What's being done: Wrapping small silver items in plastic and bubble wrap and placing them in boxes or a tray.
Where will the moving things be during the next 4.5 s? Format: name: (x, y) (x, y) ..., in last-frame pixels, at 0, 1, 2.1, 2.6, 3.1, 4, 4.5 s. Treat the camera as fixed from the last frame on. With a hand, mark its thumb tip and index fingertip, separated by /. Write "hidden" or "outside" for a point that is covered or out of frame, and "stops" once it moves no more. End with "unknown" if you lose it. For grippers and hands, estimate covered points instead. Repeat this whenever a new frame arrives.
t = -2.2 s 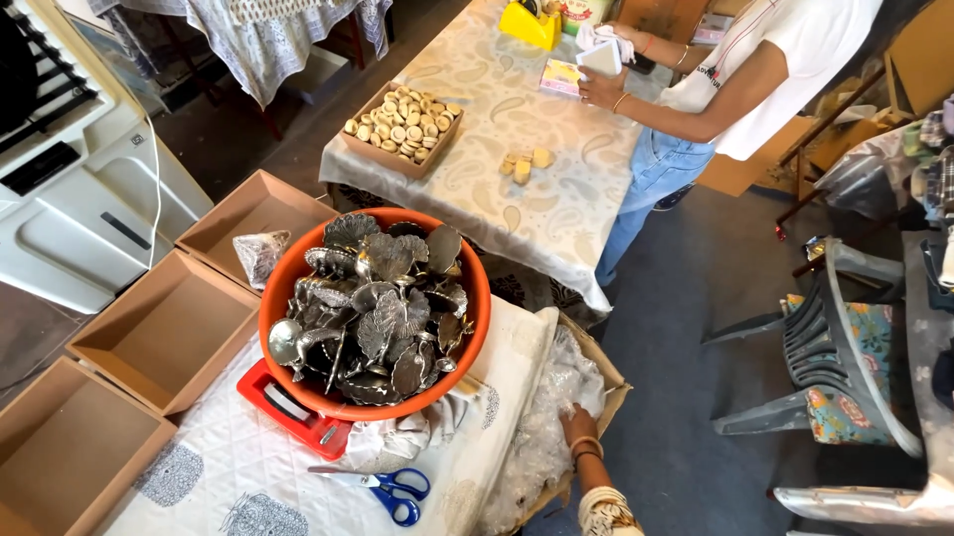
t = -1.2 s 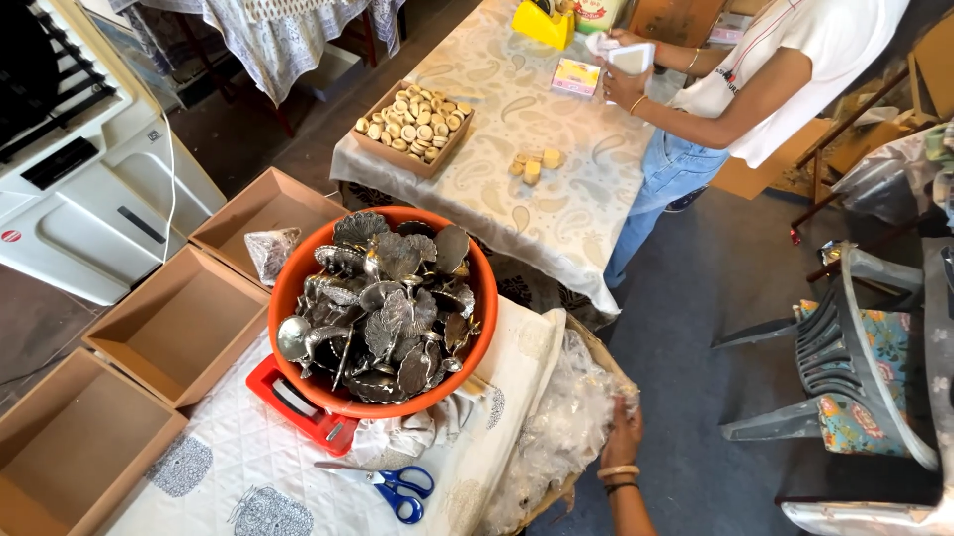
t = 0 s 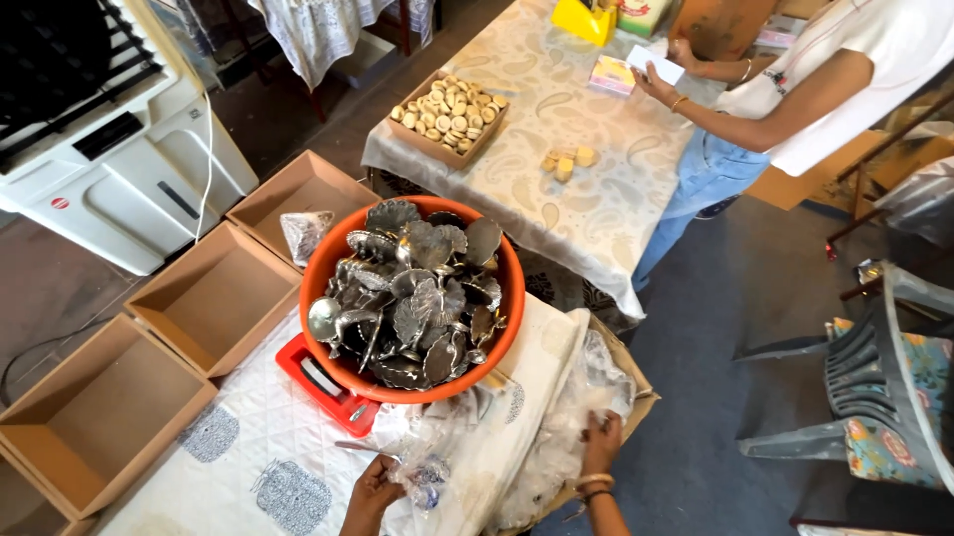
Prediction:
clear plastic wrapping sheet: hidden hidden hidden (575, 454) (462, 476) (330, 509) (297, 527)
left hand: (402, 487)/(400, 467) (438, 507)/(447, 479) outside (477, 531)/(487, 509) (462, 482)/(443, 433) (330, 509)/(306, 493) outside/(254, 535)
right hand: (587, 414)/(594, 411) (599, 431)/(606, 428) (532, 510)/(531, 476) (595, 436)/(601, 425) (482, 472)/(477, 457) (340, 492)/(315, 477) (315, 493)/(315, 475)

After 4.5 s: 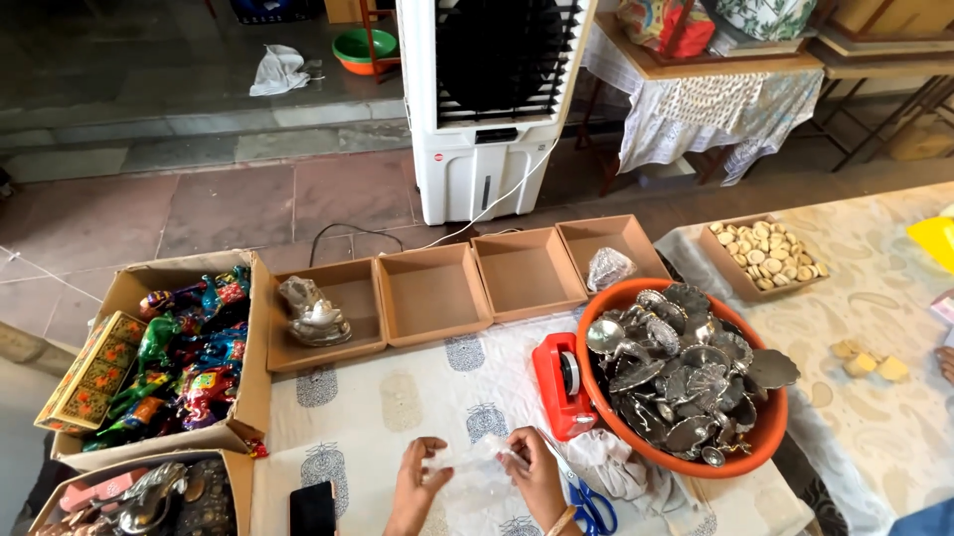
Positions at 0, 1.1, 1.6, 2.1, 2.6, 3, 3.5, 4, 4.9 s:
clear plastic wrapping sheet: (473, 469) (455, 475) (459, 478) (451, 478) (443, 472) (447, 477) (446, 454) (466, 481) (462, 490)
left hand: (446, 466)/(442, 447) (443, 456)/(439, 457) (435, 454)/(433, 459) (425, 451)/(427, 459) (413, 452)/(413, 457) (406, 449)/(407, 455) (435, 485)/(412, 443) (417, 528)/(414, 468) (451, 524)/(444, 464)
right hand: (499, 457)/(508, 444) (461, 468)/(466, 450) (485, 442)/(485, 451) (456, 465)/(479, 436) (475, 456)/(475, 448) (494, 437)/(497, 441) (479, 451)/(483, 430) (510, 447)/(518, 435) (508, 448)/(514, 449)

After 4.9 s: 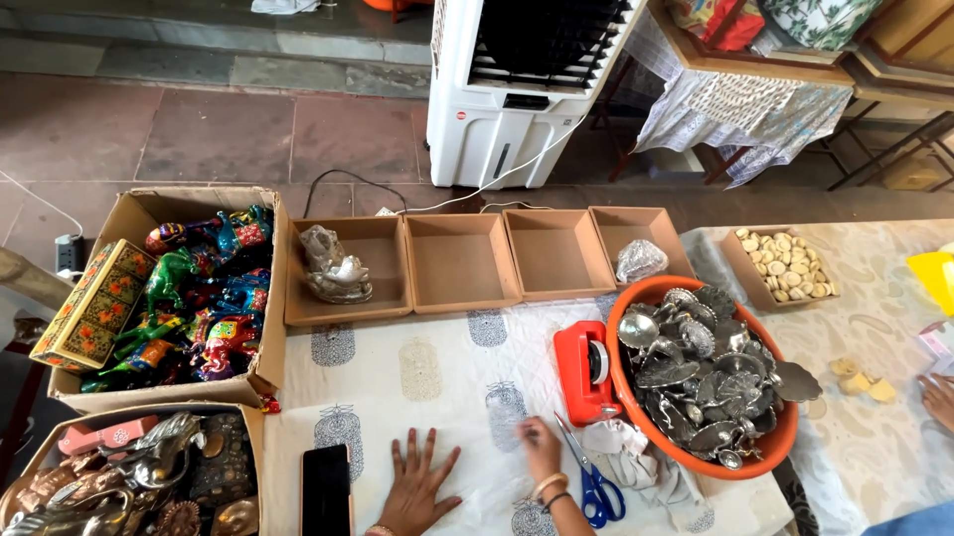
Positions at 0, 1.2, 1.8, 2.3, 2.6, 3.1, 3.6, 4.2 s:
left hand: (468, 495)/(465, 437) (471, 459)/(470, 422) (482, 475)/(476, 425) (481, 476)/(472, 424) (476, 473)/(470, 423) (484, 428)/(490, 407) (485, 428)/(483, 427) (493, 435)/(489, 433)
right hand: (516, 425)/(521, 426) (510, 434)/(513, 423) (506, 453)/(507, 446) (495, 430)/(499, 431) (496, 417)/(499, 420) (493, 446)/(497, 425) (499, 446)/(501, 436) (496, 449)/(504, 433)

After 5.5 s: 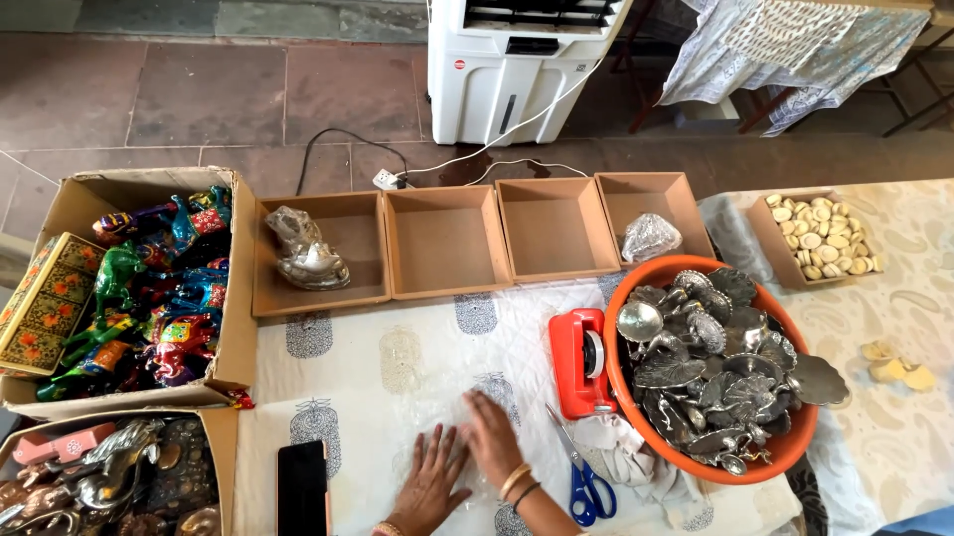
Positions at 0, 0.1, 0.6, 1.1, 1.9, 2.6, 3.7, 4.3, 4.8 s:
clear plastic wrapping sheet: (452, 432) (449, 431) (449, 458) (452, 437) (445, 412) (448, 400) (440, 432) stops
left hand: (471, 491)/(462, 438) (469, 504)/(467, 449) (424, 469)/(423, 461) (415, 387)/(409, 366) (473, 482)/(470, 432) (469, 489)/(473, 439) (451, 488)/(455, 448) outside outside
right hand: (476, 417)/(475, 389) (453, 437)/(463, 399) (481, 507)/(476, 447) (505, 403)/(504, 384) (446, 413)/(443, 380) (467, 374)/(471, 359) (460, 441)/(461, 402) stops

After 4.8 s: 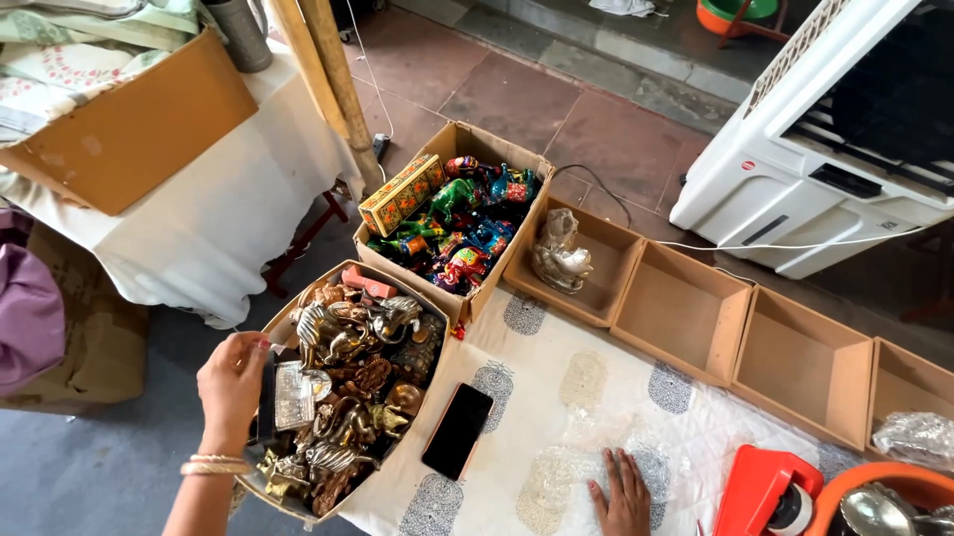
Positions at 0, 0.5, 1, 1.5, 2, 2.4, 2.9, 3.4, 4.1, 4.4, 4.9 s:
silver figurine on black base: (288, 396) (292, 396) (295, 386) (289, 388) (293, 391) (338, 403) (588, 463) (606, 463) (584, 466) (601, 472) (599, 468)
white wiping cloth: outside outside outside outside outside outside outside outside (634, 467) (620, 496) (618, 465)
left hand: (264, 341)/(261, 335) (316, 390)/(282, 341) (319, 405)/(280, 355) (311, 405)/(274, 359) (315, 406)/(284, 368) (343, 420)/(337, 372) (591, 462)/(598, 440) (610, 486)/(609, 439) (587, 487)/(590, 431) (592, 490)/(611, 442) (596, 487)/(597, 432)
right hand: (592, 481)/(608, 449) (592, 479)/(607, 448) (593, 479)/(609, 448) (593, 475)/(609, 445) (594, 474)/(611, 444) (575, 486)/(605, 446) (579, 518)/(592, 491) outside (606, 469)/(616, 439) (626, 521)/(619, 495) (630, 449)/(611, 445)

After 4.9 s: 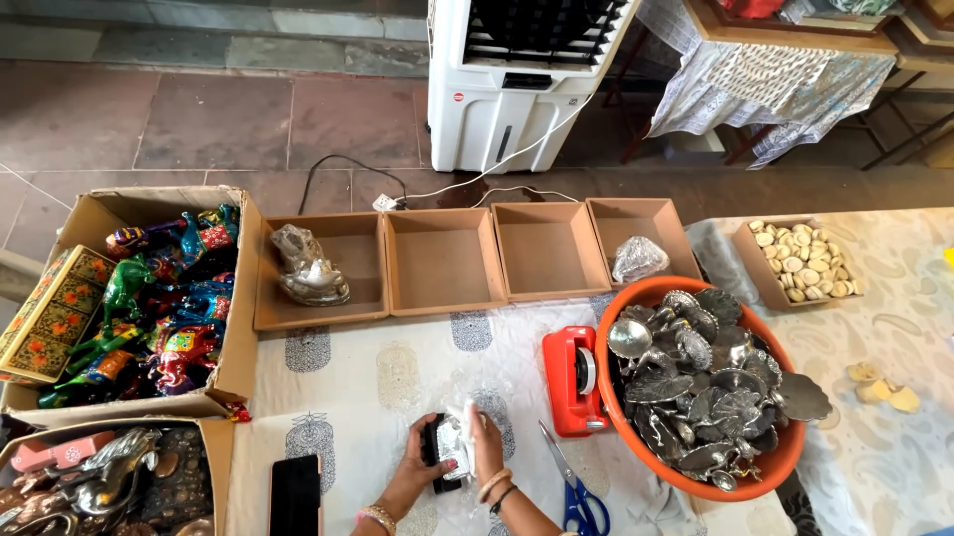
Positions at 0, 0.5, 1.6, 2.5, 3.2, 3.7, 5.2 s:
silver figurine on black base: (447, 448) (457, 452) (456, 429) (459, 416) (454, 436) (455, 442) (455, 453)
white wiping cloth: (470, 429) (470, 428) (497, 409) (472, 444) (499, 408) (478, 415) (462, 427)
left hand: (454, 465)/(435, 415) (451, 460)/(435, 421) (442, 440)/(447, 427) (454, 440)/(455, 423) (442, 450)/(438, 436) (446, 469)/(441, 432) (443, 488)/(439, 437)
right hand: (474, 407)/(462, 412) (464, 436)/(465, 430) (500, 420)/(508, 400) (469, 436)/(467, 420) (495, 418)/(501, 397) (479, 408)/(471, 416) (458, 408)/(463, 411)

